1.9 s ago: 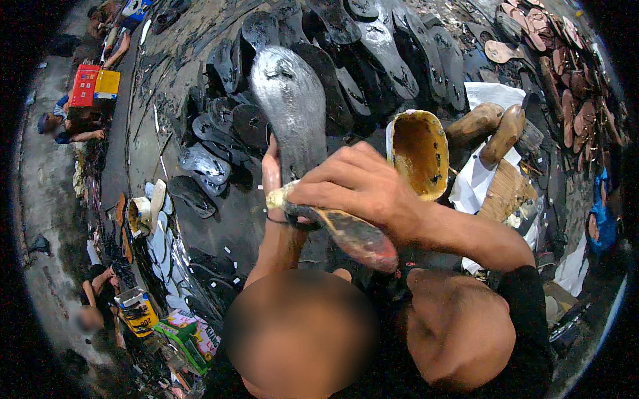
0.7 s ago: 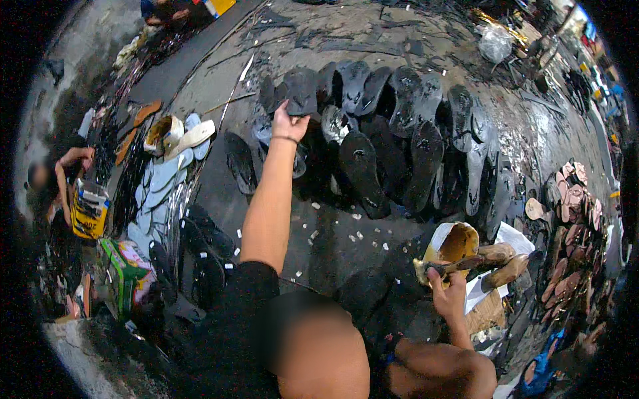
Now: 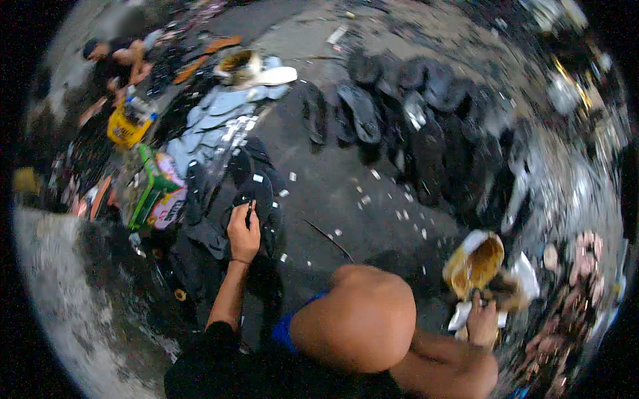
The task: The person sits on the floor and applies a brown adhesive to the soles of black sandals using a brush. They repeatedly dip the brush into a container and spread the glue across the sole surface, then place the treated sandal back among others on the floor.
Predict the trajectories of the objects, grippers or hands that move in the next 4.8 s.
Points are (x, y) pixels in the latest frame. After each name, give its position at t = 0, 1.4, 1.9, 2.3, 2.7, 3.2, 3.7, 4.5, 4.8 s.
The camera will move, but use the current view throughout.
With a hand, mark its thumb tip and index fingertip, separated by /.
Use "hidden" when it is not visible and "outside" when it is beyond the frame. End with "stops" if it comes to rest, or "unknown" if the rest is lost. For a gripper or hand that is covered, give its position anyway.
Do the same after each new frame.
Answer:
wooden-handled glue brush: (481, 299) (451, 244) (481, 220) (480, 264) (490, 302) (437, 279) (441, 273) (486, 289) (472, 263)
black sandal: (250, 199) (411, 208) (412, 197) (381, 225) (399, 204) (441, 164) (461, 188) (508, 126) (508, 126)
left hand: (256, 212)/(253, 204) (405, 182)/(423, 187) (402, 174)/(422, 179) (371, 206)/(385, 218) (391, 192)/(405, 203) (427, 155)/(447, 161) (462, 179)/(468, 189) (453, 142)/(450, 129) (389, 224)/(395, 200)
right hand: (473, 297)/(482, 300) (447, 243)/(456, 231) (471, 222)/(479, 211) (479, 260)/(481, 261) (478, 299)/(475, 293) (435, 271)/(447, 251) (443, 258)/(447, 240) (476, 280)/(477, 275) (467, 261)/(472, 260)

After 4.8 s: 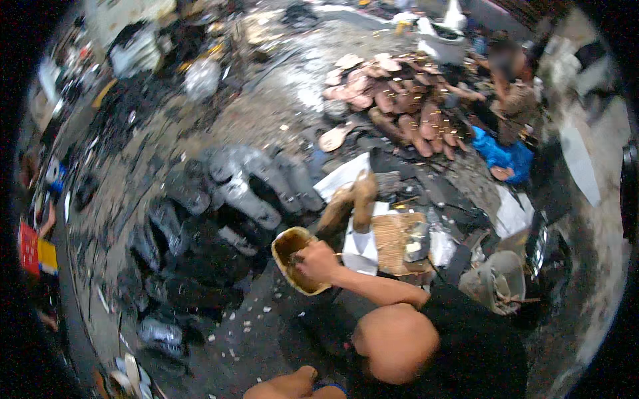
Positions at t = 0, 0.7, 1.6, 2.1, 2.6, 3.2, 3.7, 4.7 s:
wooden-handled glue brush: (302, 258) (330, 278) (304, 258) (224, 290) (221, 229) (286, 264) (332, 271) (243, 334)
black sandal: hidden hidden (272, 360) (223, 314) (237, 312) (229, 345) (218, 331) (203, 277)
left hand: (249, 340)/(229, 329) (302, 373)/(295, 352) (287, 360)/(274, 339) (212, 308)/(223, 293) (218, 315)/(233, 297) (212, 337)/(220, 326) (221, 341)/(231, 331) (208, 290)/(218, 276)
right hand: (298, 265)/(299, 258) (335, 296)/(343, 287) (291, 273)/(283, 269) (224, 298)/(211, 290) (216, 254)/(214, 243) (276, 280)/(274, 271) (328, 292)/(325, 279) (234, 325)/(216, 319)

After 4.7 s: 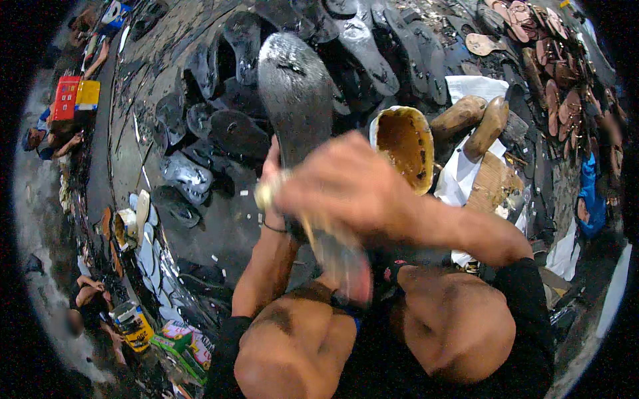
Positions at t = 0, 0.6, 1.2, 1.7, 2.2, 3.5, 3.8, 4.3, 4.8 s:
wooden-handled glue brush: (318, 234) (458, 187) (452, 146) (435, 202) (415, 192) (349, 85) (313, 195) (422, 138) (445, 193)
black sandal: (299, 125) (397, 40) hidden hidden hidden (397, 49) stops
black sandal: hidden hidden (232, 317) (272, 256) hidden (306, 187) (303, 196) (282, 222) (265, 195)
left hand: (284, 139)/(305, 126) (386, 48)/(388, 44) (253, 293)/(240, 292) (291, 265)/(283, 252) (292, 233)/(275, 199) (279, 177)/(308, 164) (265, 177)/(292, 160) (256, 219)/(279, 207) (251, 207)/(272, 197)
right hand: (309, 213)/(287, 198) (436, 197)/(438, 182) (440, 158)/(450, 152) (429, 208)/(435, 196) (412, 191)/(407, 180) (342, 111)/(335, 96) (308, 213)/(301, 192) (397, 143)/(396, 134) (431, 214)/(430, 195)

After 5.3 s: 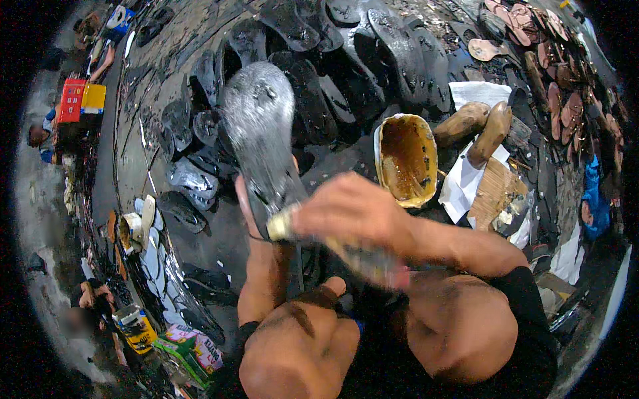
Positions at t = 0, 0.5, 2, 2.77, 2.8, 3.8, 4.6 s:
wooden-handled glue brush: (334, 244) (309, 166) (420, 136) (378, 174) (375, 167) (349, 96) (446, 204)
black sandal: (266, 145) (314, 154) (250, 55) stops
black sandal: (310, 264) hidden (306, 251) (310, 209) (316, 208) (306, 194) (290, 220)
left hand: (233, 172)/(266, 147) (275, 162)/(301, 152) (307, 278)/(290, 265) (322, 200)/(319, 179) (313, 190)/(317, 174) (273, 188)/(292, 172) (278, 234)/(299, 226)
right hand: (322, 237)/(295, 225) (306, 178)/(284, 169) (412, 143)/(420, 135) (371, 192)/(368, 171) (360, 187)/(358, 162) (342, 112)/(341, 97) (439, 212)/(449, 198)

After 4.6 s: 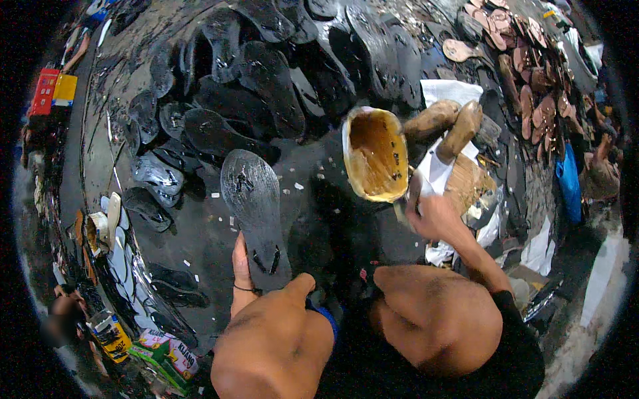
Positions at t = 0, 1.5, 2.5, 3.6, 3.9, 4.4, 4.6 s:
wooden-handled glue brush: (412, 198) (281, 205) (392, 178) hidden hidden hidden hidden
black sandal: (256, 217) (262, 150) (192, 59) hidden hidden hidden hidden
black sandal: (177, 291) (177, 291) (177, 291) (200, 282) (218, 285) stops
dark grey sandal: hidden hidden hidden (212, 342) (216, 341) (219, 329) (218, 326)
left hand: (244, 233)/(265, 224) (237, 165)/(259, 159) (214, 49)/(209, 56) (228, 271)/(205, 273) (211, 338)/(217, 343) (214, 317)/(227, 318) (223, 314)/(231, 321)
right hand: (406, 206)/(415, 192) (274, 201)/(253, 192) (372, 189)/(376, 182) (381, 123)/(390, 123) (375, 122)/(385, 118) (375, 126)/(383, 121) (382, 132)/(389, 124)

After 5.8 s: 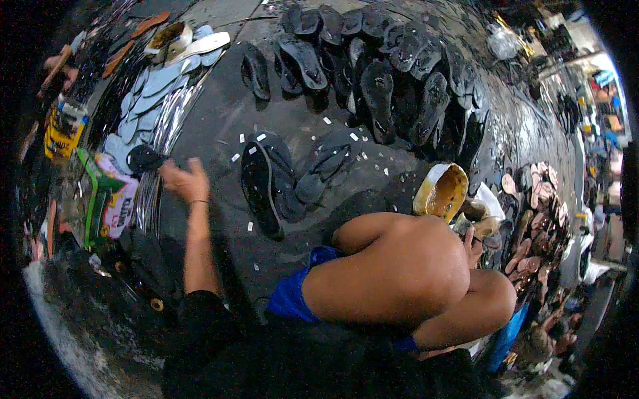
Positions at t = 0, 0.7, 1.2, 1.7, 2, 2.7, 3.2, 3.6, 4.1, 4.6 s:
wooden-handled glue brush: hidden (448, 186) (436, 234) (420, 167) (437, 159) (454, 192) (471, 212) (456, 133) (450, 148) (436, 210)
black sandal: (150, 162) (247, 135) (368, 182) (394, 160) (378, 143) (336, 166) (364, 132) (428, 126) (435, 127) (431, 110)
left hand: (189, 164)/(166, 167) (244, 182)/(239, 170) (363, 203)/(366, 179) (383, 126)/(397, 131) (369, 119)/(385, 123) (332, 136)/(344, 143) (350, 127)/(363, 136) (400, 110)/(417, 122) (409, 108)/(420, 119) (415, 105)/(427, 119)
right hand: (467, 223)/(469, 225) (441, 188)/(447, 194) (430, 238)/(428, 236) (419, 159)/(427, 148) (427, 164)/(432, 154) (442, 188)/(445, 188) (459, 214)/(457, 206) (448, 142)/(457, 126) (442, 164)/(446, 144) (431, 187)/(436, 168)

